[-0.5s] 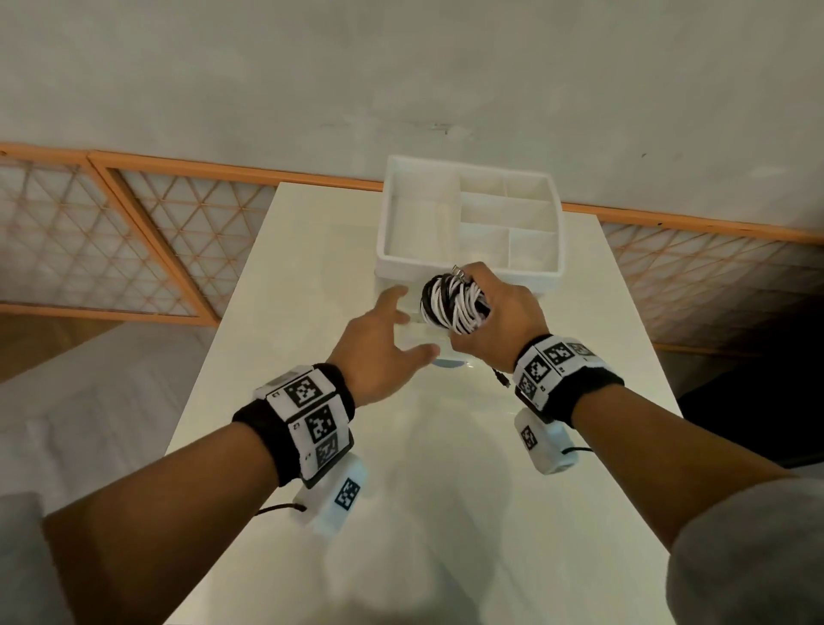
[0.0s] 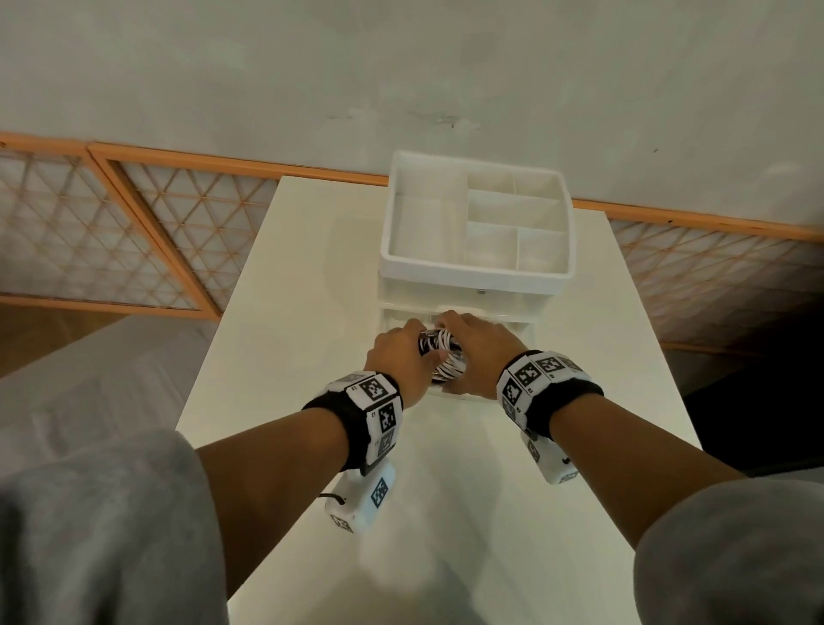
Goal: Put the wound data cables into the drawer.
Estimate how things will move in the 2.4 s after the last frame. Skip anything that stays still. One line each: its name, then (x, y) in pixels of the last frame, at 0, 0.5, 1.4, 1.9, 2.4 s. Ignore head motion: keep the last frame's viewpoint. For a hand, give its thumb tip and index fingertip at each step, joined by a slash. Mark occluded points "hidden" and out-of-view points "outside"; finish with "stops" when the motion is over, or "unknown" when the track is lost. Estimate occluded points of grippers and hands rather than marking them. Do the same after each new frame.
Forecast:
bundle of coiled black and white data cables: (442, 353) (456, 351) (470, 361) (473, 364) (467, 357)
left hand: (444, 347)/(426, 338) (436, 338)/(431, 329) (456, 358)/(458, 362) (452, 364)/(442, 369) (454, 372)/(449, 372)
right hand: (443, 390)/(439, 326) (429, 382)/(447, 312) (454, 372)/(457, 317) (480, 400)/(467, 385) (487, 413)/(464, 364)

